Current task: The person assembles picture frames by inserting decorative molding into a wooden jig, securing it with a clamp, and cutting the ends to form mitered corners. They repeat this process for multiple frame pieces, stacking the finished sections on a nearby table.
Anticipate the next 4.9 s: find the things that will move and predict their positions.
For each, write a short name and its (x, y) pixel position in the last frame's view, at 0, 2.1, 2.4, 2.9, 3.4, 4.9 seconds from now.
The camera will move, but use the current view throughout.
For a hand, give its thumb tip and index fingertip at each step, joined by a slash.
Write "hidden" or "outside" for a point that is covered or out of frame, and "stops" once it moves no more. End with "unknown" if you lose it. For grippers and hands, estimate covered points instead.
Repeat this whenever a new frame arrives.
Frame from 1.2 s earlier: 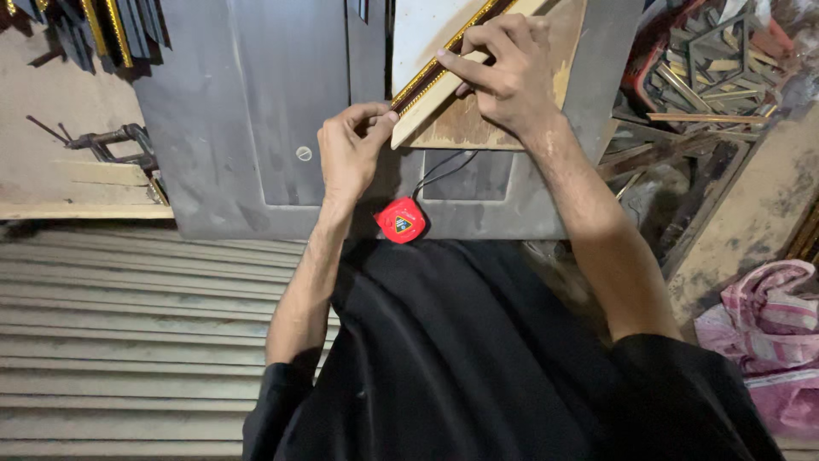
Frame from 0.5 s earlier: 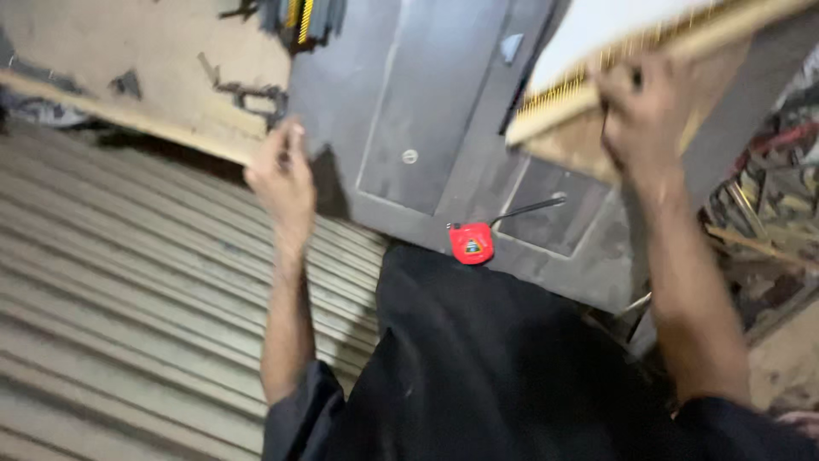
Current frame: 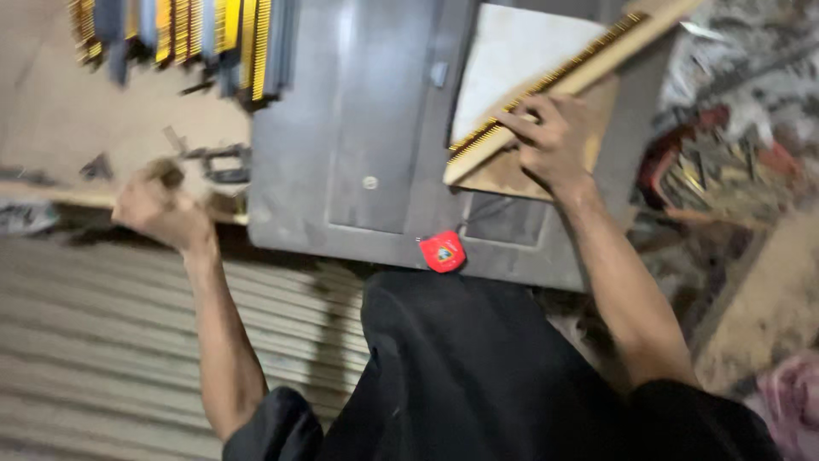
gold and dark red molding strip: (548, 81) (526, 62) (532, 58) (526, 61) (525, 54) (532, 73)
small wooden block: (164, 175) hidden hidden hidden hidden (151, 103)
left hand: (181, 177)/(172, 161) (477, 137)/(465, 101) (476, 136)/(464, 99) (473, 137)/(461, 100) (470, 134)/(460, 96) (475, 161)/(474, 128)
right hand: (507, 135)/(492, 112) outside outside outside outside (519, 126)/(508, 99)

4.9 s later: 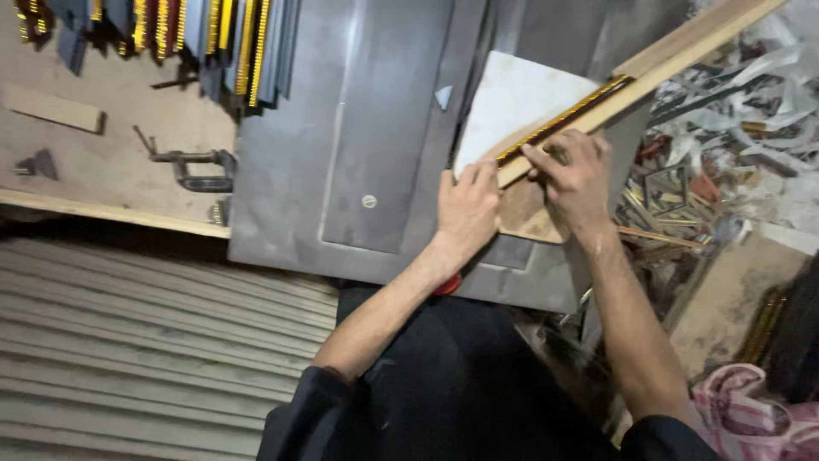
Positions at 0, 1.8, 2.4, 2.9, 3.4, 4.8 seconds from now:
red tape measure: (449, 284) (449, 284) (449, 284) (448, 242) (312, 177) (358, 211)
gold and dark red molding strip: (553, 125) (495, 168) (542, 141) (557, 135) (563, 137) (591, 125)
right hand: (533, 172)/(529, 146) (506, 197)/(494, 179) (556, 160)/(537, 143) (555, 154)/(543, 136) (553, 160)/(535, 145) (554, 268)/(543, 252)

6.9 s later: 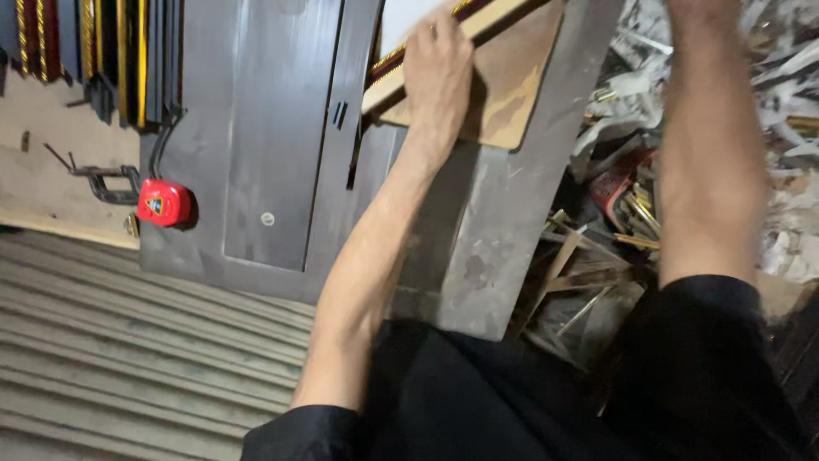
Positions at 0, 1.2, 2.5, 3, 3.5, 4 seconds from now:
gold and dark red molding strip: (442, 23) (225, 154) (314, 131) stops
metal C-clamp: (110, 184) (110, 184) (459, 183) (578, 147) hidden hidden
long thin wooden slat: hidden outside (620, 3) (594, 5) outside outside
left hand: (450, 59)/(448, 41) (229, 179)/(209, 172) (411, 196)/(417, 193) (544, 136)/(545, 111) (559, 37)/(548, 16) (575, 34)/outside
right hand: (631, 8)/(620, 2) (614, 31)/(596, 18) (633, 22)/outside (610, 17)/outside (570, 36)/(582, 2) (575, 145)/(600, 119)

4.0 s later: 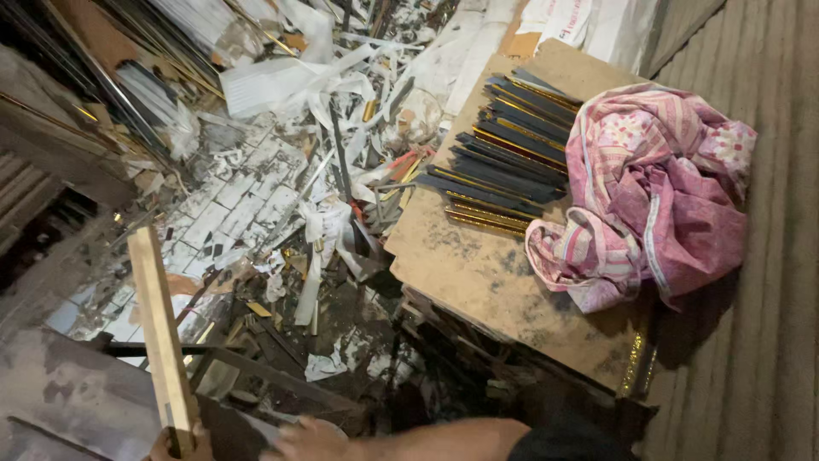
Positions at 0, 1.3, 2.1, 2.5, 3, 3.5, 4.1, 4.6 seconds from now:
metal C-clamp: hidden (153, 421) (171, 397) (172, 392) (173, 403) (172, 401) (173, 400) (170, 406)
long thin wooden slat: (147, 327) (143, 328) (141, 298) (128, 300) (128, 309) (125, 304) (128, 303) (143, 344)
left hand: (196, 398)/(155, 414) (189, 426)/(146, 417) (184, 415)/(165, 404) (175, 416)/(165, 409) (170, 424)/(153, 416) (171, 425)/(152, 413) (171, 421)/(151, 411) (186, 419)/(166, 406)
right hand: (272, 444)/(255, 416) (161, 400)/(150, 386) (209, 364)/(235, 357) (229, 370)/(224, 389) (230, 410)/(227, 423) (229, 388)/(220, 388) (224, 398)/(218, 399) (245, 390)/(233, 389)

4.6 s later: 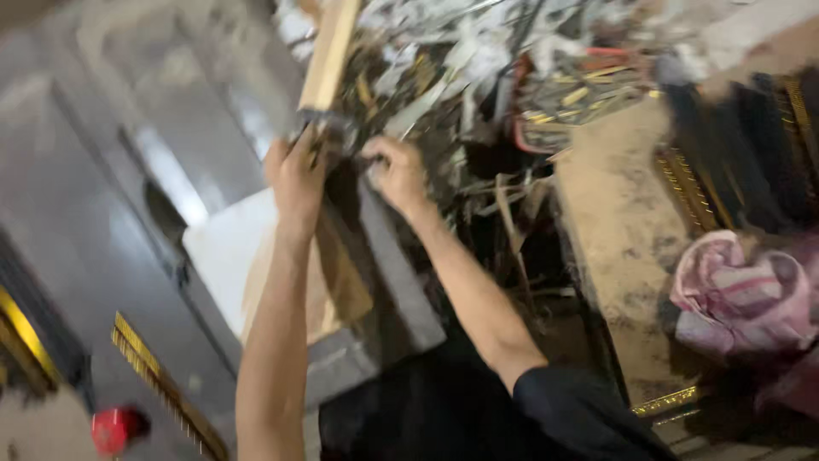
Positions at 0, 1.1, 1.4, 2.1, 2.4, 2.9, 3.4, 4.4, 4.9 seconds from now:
metal C-clamp: (329, 132) (327, 125) (316, 130) (321, 132) (313, 129) (308, 127) (314, 126) (305, 131) (301, 127)
long thin wooden slat: (321, 51) (307, 80) (319, 18) (337, 17) (330, 13) (323, 3) (322, 10) (291, 78) (285, 106)
left hand: (319, 152)/(311, 128) (318, 148)/(306, 118) (314, 149)/(309, 123) (314, 155)/(306, 131) (309, 156)/(299, 127) (307, 152)/(297, 133) (304, 154)/(296, 131) (300, 163)/(289, 134) (301, 162)/(265, 143)
right hand: (374, 164)/(366, 156) (387, 142)/(383, 132) (373, 150)/(366, 141) (375, 154)/(367, 149) (371, 147)/(362, 143) (375, 155)/(376, 136) (385, 143)/(384, 121) (333, 147)/(337, 112) (311, 136)/(305, 112)

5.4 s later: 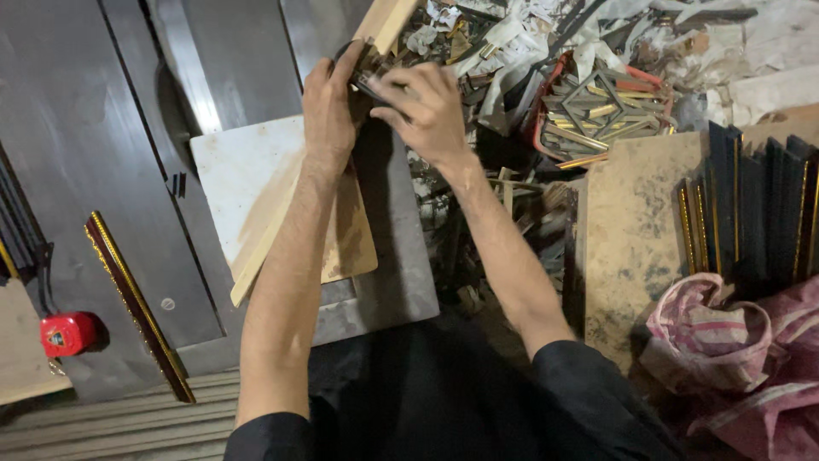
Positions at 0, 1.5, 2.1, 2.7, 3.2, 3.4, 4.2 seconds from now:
metal C-clamp: (369, 77) (375, 89) (387, 82) (383, 85) (392, 77) (380, 82) (380, 89)
long thin wooden slat: (372, 22) (379, 23) (386, 16) (381, 25) (395, 5) outside outside
left hand: (362, 100)/(353, 45) (359, 96)/(358, 41) (357, 103)/(360, 46) (365, 101)/(362, 49) (366, 91)/(367, 40) (372, 83)/(374, 41) (356, 107)/(363, 56)
right hand: (381, 109)/(385, 85) (417, 104)/(433, 68) (465, 102)/(432, 113) (427, 102)/(425, 95) (449, 73)/(423, 80) (424, 86)/(423, 77) (431, 107)/(419, 94)

